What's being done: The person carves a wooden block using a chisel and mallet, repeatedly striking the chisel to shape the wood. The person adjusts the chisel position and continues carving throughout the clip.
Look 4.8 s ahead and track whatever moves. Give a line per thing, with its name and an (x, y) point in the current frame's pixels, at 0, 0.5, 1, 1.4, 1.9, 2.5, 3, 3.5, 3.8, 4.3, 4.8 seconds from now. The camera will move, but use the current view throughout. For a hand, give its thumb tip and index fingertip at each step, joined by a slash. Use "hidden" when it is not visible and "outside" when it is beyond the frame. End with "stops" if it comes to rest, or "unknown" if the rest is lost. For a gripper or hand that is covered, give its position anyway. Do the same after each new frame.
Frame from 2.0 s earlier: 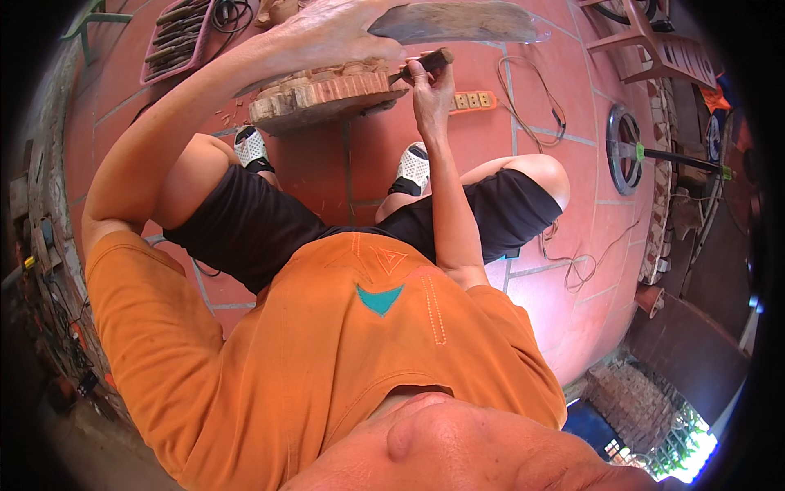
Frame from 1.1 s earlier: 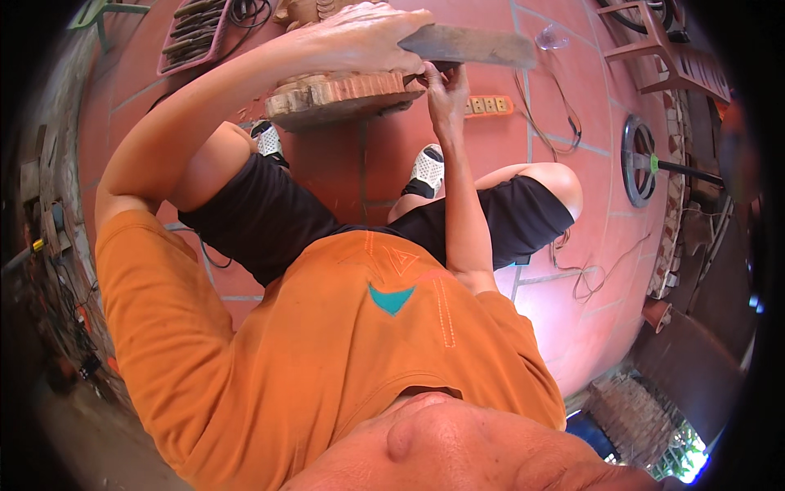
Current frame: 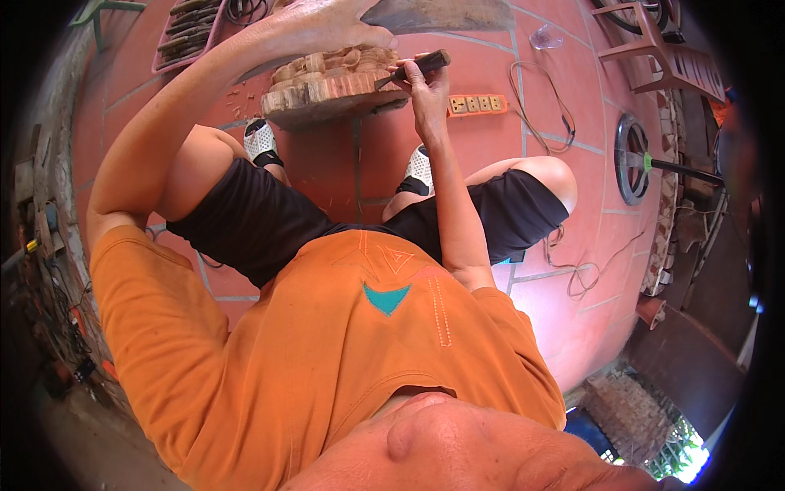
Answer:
long flat wooden mallet: (378, 16) (364, 18) (356, 12) (264, 56) (279, 114) (283, 118) (287, 120) (306, 108) (294, 104) (302, 118) (305, 117)
dark-handled chisel: (413, 69) (412, 69) (416, 66) (403, 60) (385, 62) (384, 62) (378, 64) (358, 74) (355, 76) (411, 57) (391, 62)
left hand: (389, 41)/outside (379, 42)/outside (379, 40)/outside outside (305, 132)/(288, 117) (307, 136)/(292, 120) (312, 137)/(297, 123) (329, 135)/(307, 112) (323, 138)/(299, 113) (326, 140)/(306, 121) (328, 140)/(308, 117)
right hand: (407, 61)/(415, 57) (404, 64)/(411, 59) (403, 63)/(412, 58) (391, 61)/(402, 50) (370, 70)/(380, 50) (371, 74)/(375, 51) (366, 78)/(370, 54) (368, 87)/(360, 59) (369, 89)/(359, 62) (397, 60)/(406, 47) (378, 68)/(386, 52)

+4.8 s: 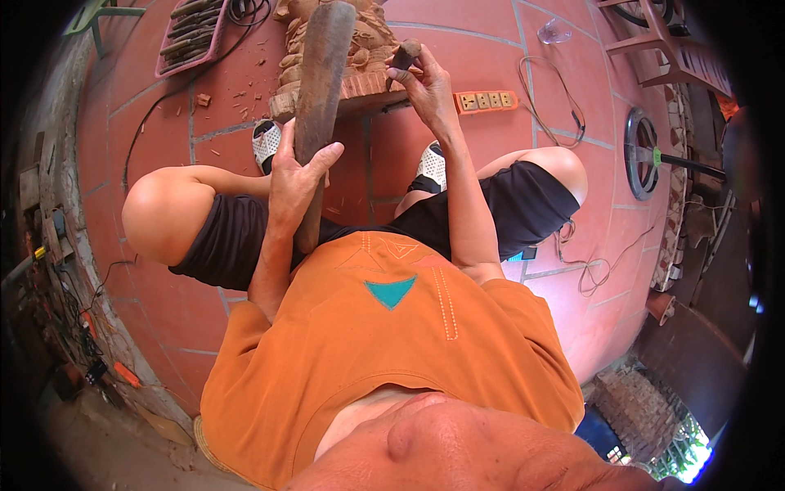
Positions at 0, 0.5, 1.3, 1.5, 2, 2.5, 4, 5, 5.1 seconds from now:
long flat wooden mallet: (315, 120) (317, 119) (309, 102) (331, 122) (331, 122) (316, 120) stops
dark-handled chisel: (401, 61) (396, 59) (376, 63) (380, 68) (380, 67) (420, 54) (415, 64) (391, 62) (387, 62)
left hand: (340, 144)/(319, 120) (341, 144)/(320, 120) (342, 130)/(312, 103) (351, 143)/(324, 116) (352, 148)/(326, 123) (338, 140)/(318, 121) (345, 133)/(326, 116) (331, 144)/(316, 127) (334, 140)/(319, 122)
right hand: (388, 68)/(396, 51) (383, 68)/(391, 49) (373, 74)/(377, 51) (372, 75)/(377, 52) (378, 74)/(378, 56) (408, 57)/(416, 43) (405, 62)/(411, 50) (388, 70)/(397, 56) (379, 70)/(388, 54)

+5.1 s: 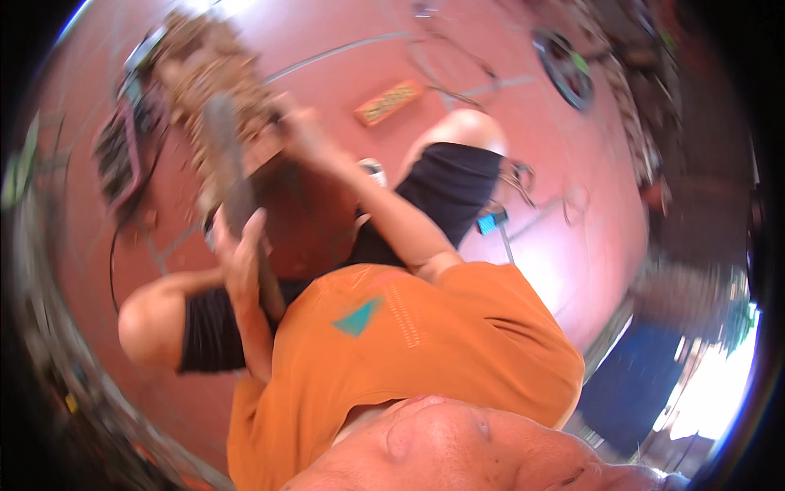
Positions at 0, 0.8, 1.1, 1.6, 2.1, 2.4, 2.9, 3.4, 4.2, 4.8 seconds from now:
long flat wooden mallet: (237, 196) (202, 188) (240, 188) (227, 196) (233, 201) (232, 201) (234, 201) (231, 203) stops
dark-handled chisel: (275, 118) (249, 127) (251, 127) (304, 96) (295, 107) (298, 106) (294, 103) (301, 103) (310, 88) (286, 101)
left hand: (256, 211)/(241, 201) (235, 195)/(215, 186) (262, 203)/(243, 186) (253, 204)/(243, 201) (256, 207)/(244, 202) (254, 206)/(242, 200) (257, 207)/(244, 200) (253, 209)/(243, 204) stops
right hand: (272, 129)/(272, 111) (247, 146)/(249, 116) (256, 142)/(252, 120) (294, 100)/(300, 87) (282, 117)/(287, 98) (289, 114)/(291, 100) (284, 110)/(286, 98) (290, 106)/(292, 96) (303, 91)/(306, 79) (275, 111)/(275, 95)

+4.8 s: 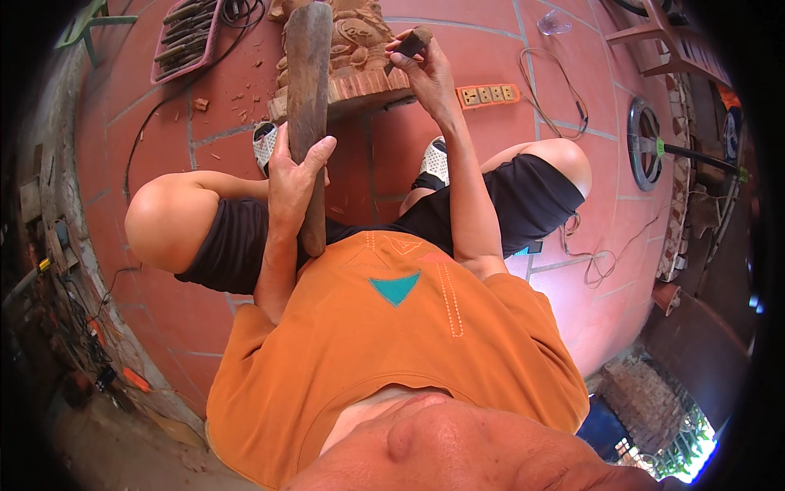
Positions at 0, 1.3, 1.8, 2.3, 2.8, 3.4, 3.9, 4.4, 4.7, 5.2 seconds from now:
dark-handled chisel: (407, 49) (399, 47) (384, 52) (386, 56) (398, 53) (401, 62) (407, 56) (399, 55) (397, 52) (388, 54)
right hand: (392, 53)/(398, 38) (383, 53)/(389, 38) (370, 58)/(376, 40) (370, 62)/(378, 41) (383, 59)/(389, 42) (387, 65)/(394, 50) (389, 61)/(399, 44) (383, 61)/(390, 44) (380, 59)/(386, 44) (370, 63)/(379, 45)

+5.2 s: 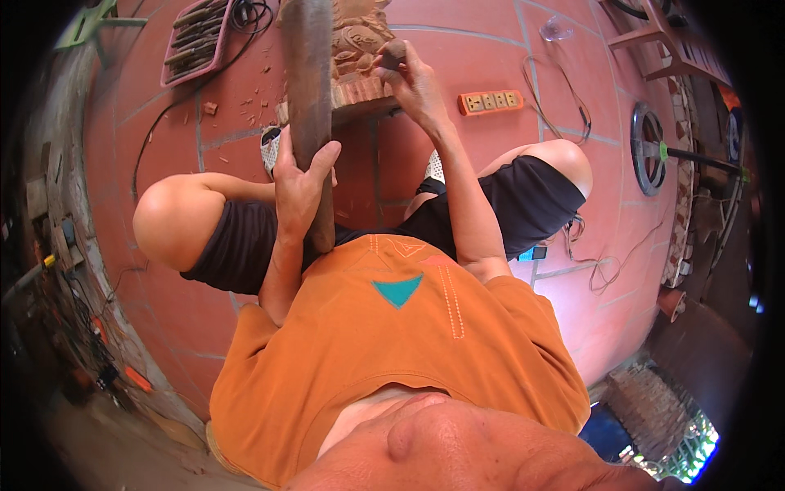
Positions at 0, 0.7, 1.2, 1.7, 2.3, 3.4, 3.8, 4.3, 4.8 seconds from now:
long flat wooden mallet: (312, 118) (275, 119) (278, 107) (301, 106) (295, 79) (360, 46) (331, 27) (330, 24) (334, 13)
dark-handled chisel: (391, 60) (347, 70) (349, 68) (420, 44) (399, 50) (391, 56) (405, 58) (418, 65) (417, 67)
left hand: (334, 141)/(318, 127) (314, 141)/(295, 130) (316, 129)/(303, 117) (322, 120)/(308, 115) (314, 115)/(298, 81) (374, 75)/(354, 35) (362, 50)/(351, 23) (363, 47)/(348, 5) (367, 37)/outside
right hand: (374, 69)/(382, 51) (348, 81)/(350, 56) (347, 79)/(352, 56) (396, 49)/(410, 34) (386, 55)/(391, 43) (377, 62)/(388, 49) (392, 56)/(396, 49) (410, 60)/(411, 52) (410, 64)/(411, 54)

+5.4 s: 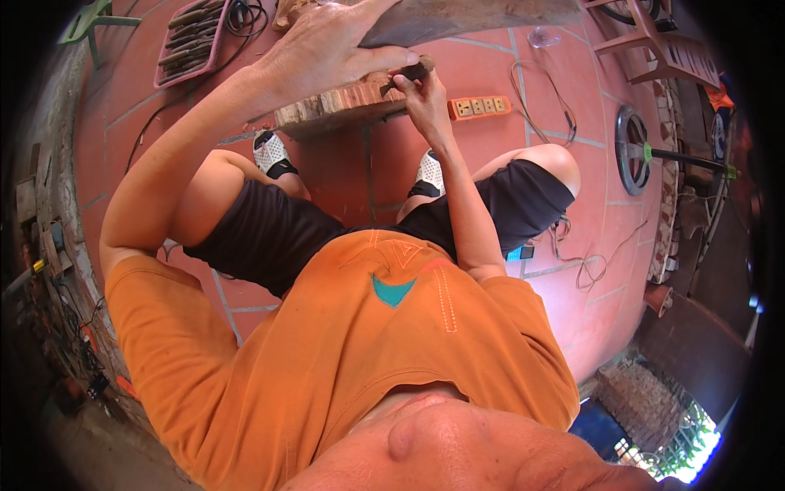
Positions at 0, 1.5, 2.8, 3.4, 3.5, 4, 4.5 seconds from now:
long flat wooden mallet: (383, 29) (364, 49) (388, 52) (354, 52) stops
dark-handled chisel: (408, 74) (418, 85) (414, 83) (443, 78) (436, 75) (429, 84) (418, 81)
left hand: (406, 61)/(398, 8) (371, 74)/(365, 30) (391, 80)/(395, 31) (358, 77)/(355, 29) (360, 74)/(357, 26) (355, 79)/(352, 30) (360, 77)/(358, 29)
right hand: (395, 75)/(402, 65) (405, 85)/(410, 76) (394, 86)/(403, 71) (442, 70)/(446, 65) (434, 70)/(439, 63) (420, 80)/(424, 71) (403, 84)/(409, 74)

